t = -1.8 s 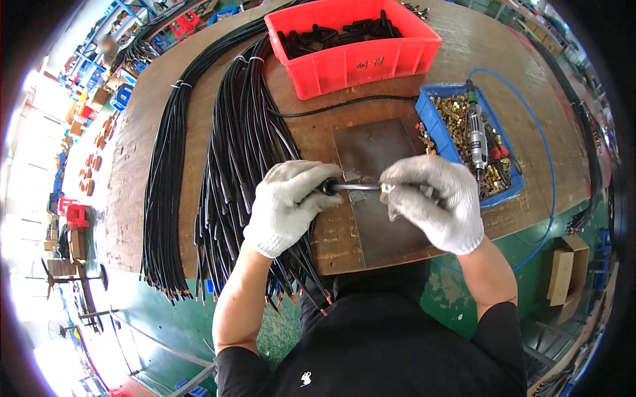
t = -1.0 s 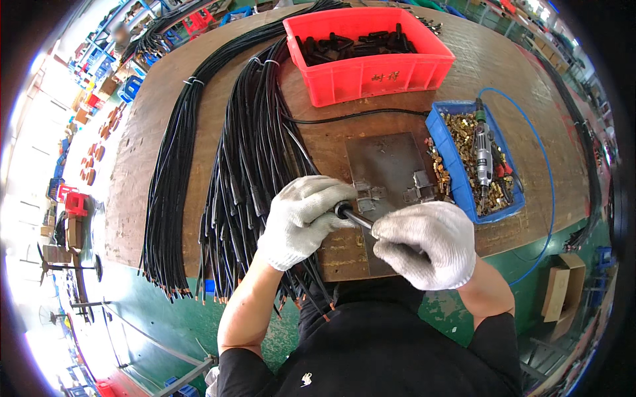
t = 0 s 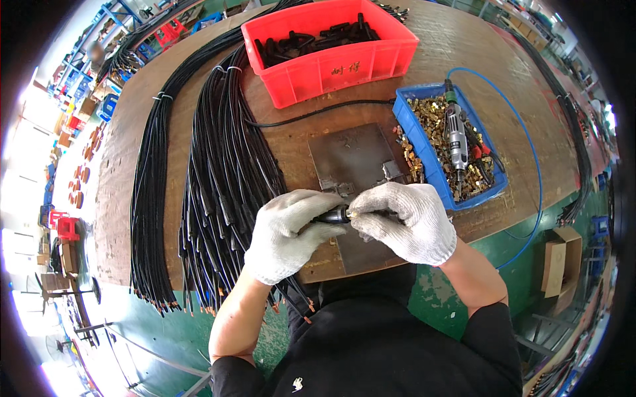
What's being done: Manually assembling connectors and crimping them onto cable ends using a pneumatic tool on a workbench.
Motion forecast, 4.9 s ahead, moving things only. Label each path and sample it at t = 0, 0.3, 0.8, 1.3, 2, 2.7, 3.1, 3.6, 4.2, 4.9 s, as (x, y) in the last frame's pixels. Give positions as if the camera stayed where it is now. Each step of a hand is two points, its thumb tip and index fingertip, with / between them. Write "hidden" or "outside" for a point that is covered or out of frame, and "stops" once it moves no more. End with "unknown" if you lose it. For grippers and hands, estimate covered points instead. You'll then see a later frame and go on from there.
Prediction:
black cable with rubber sleeve: (333, 215) (337, 208) (286, 145) (263, 141) (259, 154) (258, 193) (265, 193) (259, 197) (254, 193) (310, 127)
left hand: (335, 233)/(335, 198) (330, 224)/(336, 187) (305, 151)/(310, 147) (317, 123)/(327, 149) (325, 146)/(325, 142) (275, 160)/(317, 174) (287, 164)/(328, 176) (279, 168)/(312, 176) (274, 161)/(315, 171) (252, 203)/(247, 196)
right hand: (356, 225)/(358, 210) (357, 208)/(355, 197) (338, 121)/(326, 137) (348, 110)/(322, 122) (308, 145)/(307, 145) (314, 222)/(321, 185) (313, 224)/(320, 196) (320, 209)/(327, 180) (337, 161)/(332, 161) (301, 224)/(310, 218)

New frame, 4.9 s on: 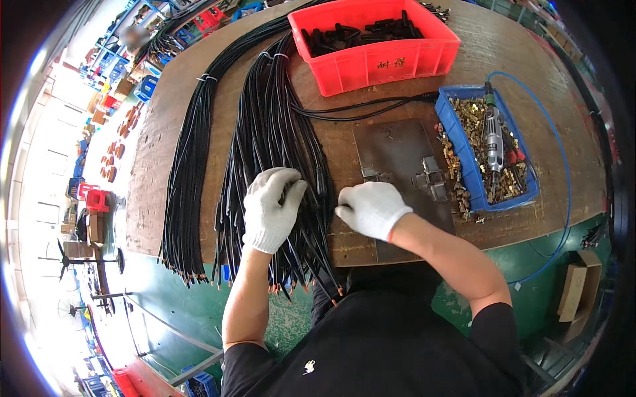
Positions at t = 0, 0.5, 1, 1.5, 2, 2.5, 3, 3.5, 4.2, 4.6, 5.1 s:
black cable with rubber sleeve: hidden (321, 185) (357, 216) (316, 211) (353, 215) (359, 208) (356, 202) (358, 199) stops
red-handled pliers: (516, 153) (516, 153) (516, 153) (516, 153) (516, 153) (516, 153) (515, 146) (521, 142) (543, 164) (542, 183) (542, 183)
silver pneumatic screwdriver with blue hose: (493, 137) (493, 137) (493, 137) (493, 137) (493, 137) (493, 137) (493, 137) (493, 137) (493, 137) (496, 130) (519, 119)
left hand: (296, 183)/(292, 175) (305, 199)/(304, 191) (322, 184)/(343, 152) (294, 194)/(310, 176) (340, 220)/(345, 210) (348, 216)/(352, 204) (350, 208)/(351, 200) (350, 205)/(351, 198) stops
right hand: (340, 208)/(349, 204) (326, 202)/(343, 188) (328, 184)/(328, 176) (345, 224)/(351, 220) (378, 225)/(386, 220) (507, 194)/(510, 189) (494, 141)/(506, 129) (509, 153)/(517, 133) (536, 146)/(534, 147) (484, 143)/(505, 127) (504, 136)/(517, 129)

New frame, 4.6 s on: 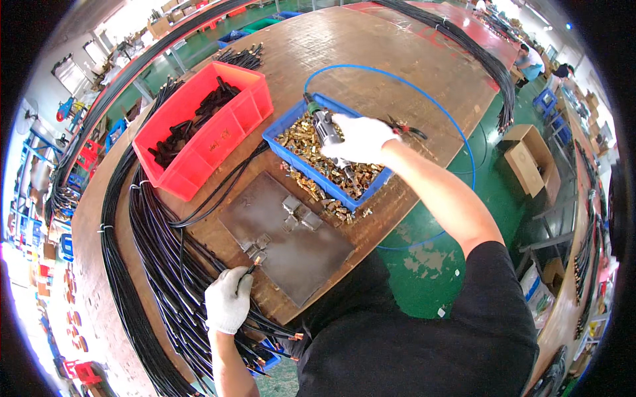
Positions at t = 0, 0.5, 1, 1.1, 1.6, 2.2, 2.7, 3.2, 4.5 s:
black cable with rubber sleeve: (249, 270) (250, 271) (249, 267) (246, 267) (185, 289) (188, 292) stops
silver pneumatic screwdriver with blue hose: (328, 132) (345, 104) (338, 119) stops
brass connector: hidden hidden hidden hidden hidden (264, 239) (259, 243) (262, 245) (257, 250)
left hand: (249, 277)/(247, 272) (249, 278)/(247, 273) (248, 277)/(246, 269) (246, 275)/(245, 268) (247, 276)/(245, 261) (248, 273)/(246, 250) (250, 270)/(245, 246) (251, 272)/(249, 247) (251, 262)/(250, 259)
right hand: (329, 149)/(344, 117) (345, 127)/(356, 110) (348, 152)/(335, 142) (349, 157)/(336, 152) (336, 143)/(333, 140) (271, 231)/(260, 223) (264, 237)/(254, 228) (266, 238)/(257, 231) (261, 245)/(258, 241)

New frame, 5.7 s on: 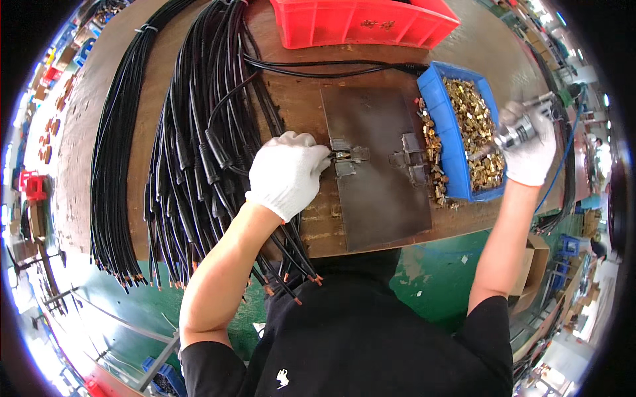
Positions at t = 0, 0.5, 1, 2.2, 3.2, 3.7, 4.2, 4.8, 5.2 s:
black cable with rubber sleeve: (217, 147) (218, 146) (220, 146) (217, 145) (229, 152) (239, 156) (344, 165) (351, 153) (354, 176)
silver pneumatic screwdriver with blue hose: (517, 132) (421, 101) (398, 109) (389, 103) (492, 130) stops
brass connector: (342, 155) (343, 156) hidden hidden (356, 166) (363, 166) (393, 145) (440, 151) (411, 184)
left hand: (323, 162)/(322, 155) (324, 162)/(324, 153) (321, 161)/(318, 158) (322, 160)/(319, 157) (333, 177)/(329, 165) (344, 181)/(339, 167) (309, 184)/(315, 131) (291, 161)/(304, 129) (314, 191)/(322, 149)
right hand: (534, 111)/(522, 99) (384, 105)/(387, 73) (354, 162)/(348, 132) (334, 130)/(333, 107) (487, 106)/(501, 102) (369, 165)/(358, 159) (405, 133)/(388, 136) (457, 146)/(439, 134) (413, 197)/(420, 173)

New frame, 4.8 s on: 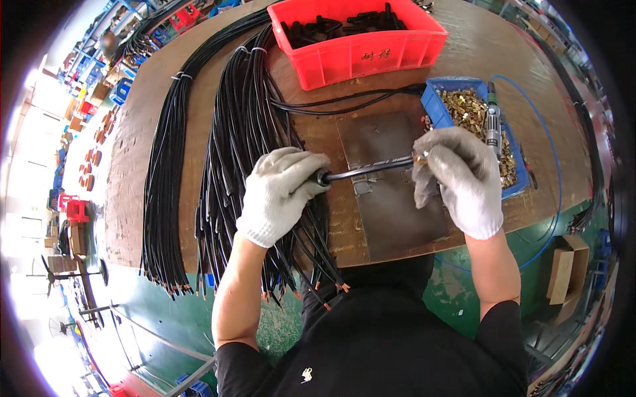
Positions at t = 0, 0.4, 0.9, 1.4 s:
black cable with rubber sleeve: (353, 173) (355, 190) (361, 204) (376, 205)
brass connector: (419, 158) (391, 188) (386, 205) (394, 204)
left hand: (313, 186)/(319, 159) (331, 208)/(333, 173) (355, 220)/(354, 189) (367, 219)/(372, 187)
right hand: (431, 151)/(417, 144) (395, 197)/(397, 178) (395, 213)/(395, 201) (401, 208)/(402, 199)

